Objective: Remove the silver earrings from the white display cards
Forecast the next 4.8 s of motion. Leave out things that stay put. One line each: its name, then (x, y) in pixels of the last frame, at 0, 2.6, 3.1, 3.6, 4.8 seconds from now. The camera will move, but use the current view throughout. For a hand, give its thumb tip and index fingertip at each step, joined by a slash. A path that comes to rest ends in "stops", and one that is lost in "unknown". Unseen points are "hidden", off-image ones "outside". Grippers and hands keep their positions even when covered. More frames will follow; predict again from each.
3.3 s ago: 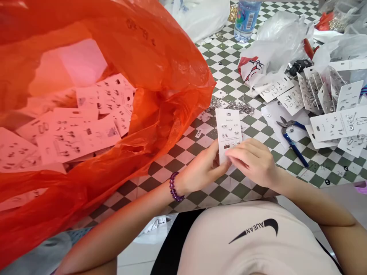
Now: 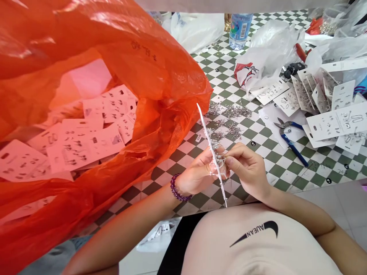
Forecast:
white earring display card: (213, 154) hidden hidden (205, 145) (204, 132)
right hand: (225, 159)/(224, 164) (227, 166)/(223, 167) (225, 167)/(227, 173) (233, 136)/(230, 138) (236, 118)/(237, 119)

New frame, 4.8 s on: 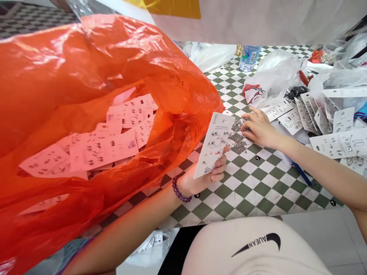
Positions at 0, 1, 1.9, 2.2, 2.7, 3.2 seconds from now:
white earring display card: (214, 144) (216, 144) (216, 144) (215, 144) (216, 150) (212, 174)
left hand: (220, 153)/(229, 151) (222, 154)/(230, 153) (221, 156)/(229, 153) (220, 156)/(229, 153) (223, 158)/(225, 154) (219, 163)/(221, 169)
right hand: (243, 131)/(243, 132) (244, 131)/(243, 134) (246, 130)/(243, 133) (244, 132)/(243, 135) (249, 150)/(247, 152) (235, 173)/(232, 178)

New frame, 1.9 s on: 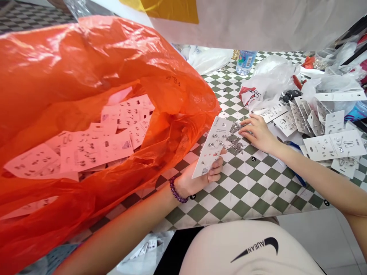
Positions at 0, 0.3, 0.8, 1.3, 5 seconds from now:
white earring display card: (212, 146) (211, 146) (212, 152) (207, 174) (214, 166)
left hand: (217, 157)/(225, 155) (216, 157)/(225, 154) (219, 159)/(221, 156) (214, 163)/(216, 170) (223, 171)/(228, 172)
right hand: (242, 132)/(239, 135) (240, 134)/(239, 137) (244, 151)/(242, 154) (230, 174)/(227, 179) (249, 185)/(245, 188)

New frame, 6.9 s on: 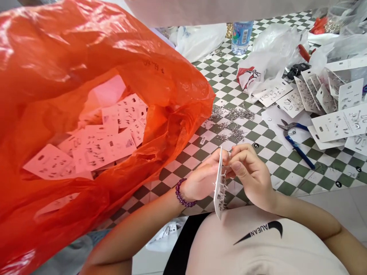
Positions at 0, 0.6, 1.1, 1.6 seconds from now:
white earring display card: (220, 183) (224, 184) stops
left hand: (223, 164)/(223, 165) (227, 171)/(223, 166) (226, 168)/(219, 170) (227, 164)/(218, 167)

